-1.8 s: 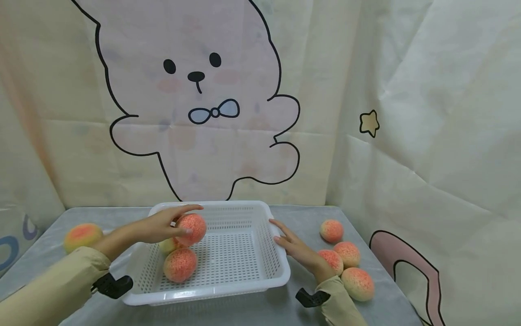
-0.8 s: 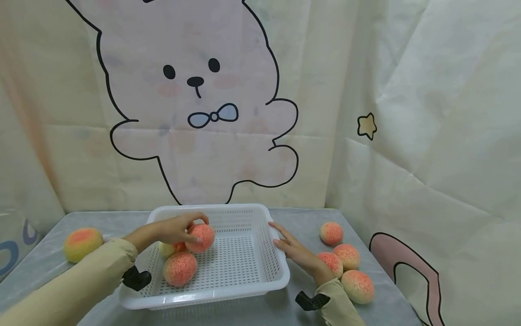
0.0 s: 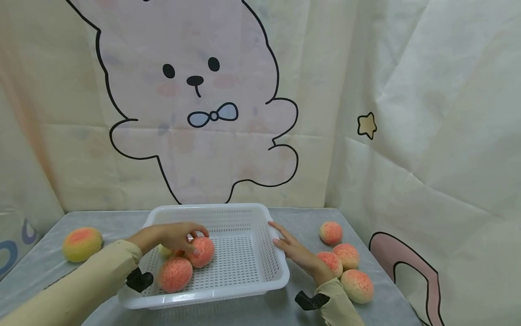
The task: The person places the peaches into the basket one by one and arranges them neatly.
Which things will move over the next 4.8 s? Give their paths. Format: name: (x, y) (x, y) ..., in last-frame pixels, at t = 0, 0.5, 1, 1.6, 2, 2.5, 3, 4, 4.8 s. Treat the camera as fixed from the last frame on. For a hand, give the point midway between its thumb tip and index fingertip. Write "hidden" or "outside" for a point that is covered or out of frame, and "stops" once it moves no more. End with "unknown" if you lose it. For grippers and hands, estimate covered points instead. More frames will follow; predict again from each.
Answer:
left hand: (205, 249) (204, 248) (206, 239) (204, 228) (196, 222) (151, 211) (114, 209) (91, 215) (81, 228)

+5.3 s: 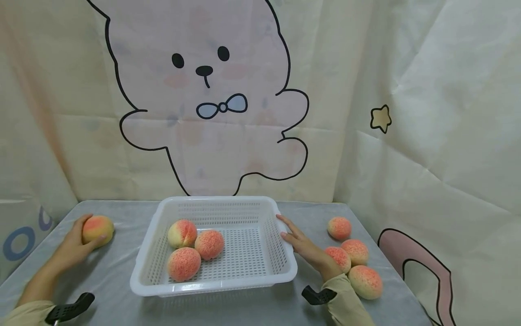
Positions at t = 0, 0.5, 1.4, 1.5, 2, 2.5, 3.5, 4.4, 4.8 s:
yellow peach with red blush: (97, 231) (98, 231) (105, 213) (106, 211) (117, 205) (126, 204) (170, 200) (199, 229) (204, 247)
left hand: (98, 225) (99, 224) (110, 208) (112, 207) (122, 202) (131, 203) (178, 199) (208, 228) (212, 246)

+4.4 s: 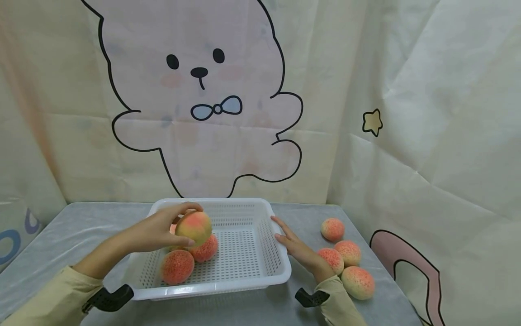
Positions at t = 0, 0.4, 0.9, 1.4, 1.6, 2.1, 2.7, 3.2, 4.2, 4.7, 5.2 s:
yellow peach with red blush: (194, 230) (198, 248) (203, 263) (205, 266) (205, 266) (202, 269) stops
left hand: (202, 230) (206, 248) (214, 265) (213, 270) (214, 271) (211, 272) (206, 269) (197, 248) (166, 217) (149, 223) (152, 226)

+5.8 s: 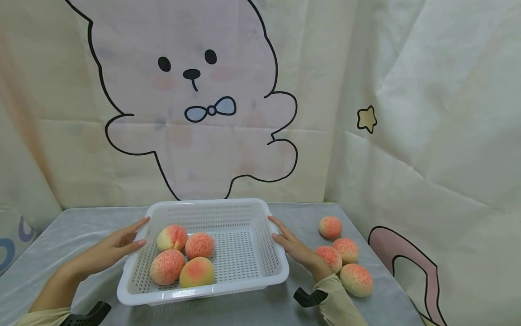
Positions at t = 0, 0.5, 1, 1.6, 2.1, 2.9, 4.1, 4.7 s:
right hand: (274, 226) (274, 226) (274, 226) (273, 227) (289, 226) (324, 234) (326, 255) (325, 262)

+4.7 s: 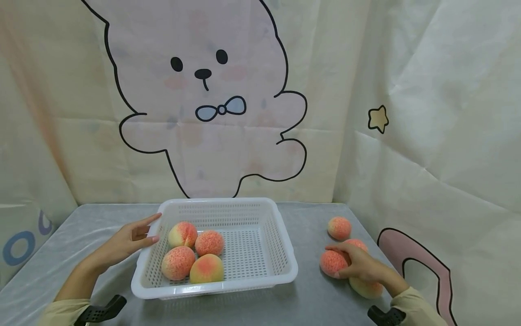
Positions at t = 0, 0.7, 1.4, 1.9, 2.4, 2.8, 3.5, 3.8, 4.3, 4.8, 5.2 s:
pink and cream speckled peach: (335, 264) (327, 242) (308, 224) (290, 215) (272, 208) (259, 200) (237, 210) (232, 214) (230, 226) stops
right hand: (334, 262) (329, 241) (310, 222) (292, 213) (274, 205) (261, 197) (238, 207) (234, 211) (230, 223) (227, 224) (232, 219)

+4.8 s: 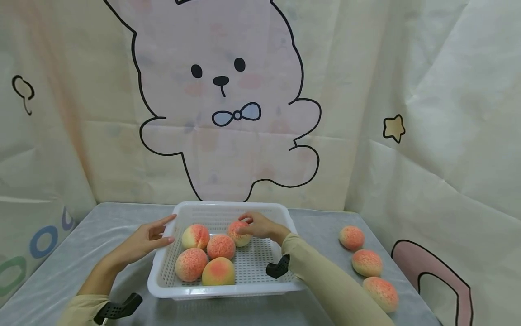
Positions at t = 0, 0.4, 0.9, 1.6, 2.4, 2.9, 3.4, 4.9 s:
right hand: (239, 228) (244, 223) (252, 216) (269, 217) (307, 226) (332, 235) (352, 242) (384, 280)

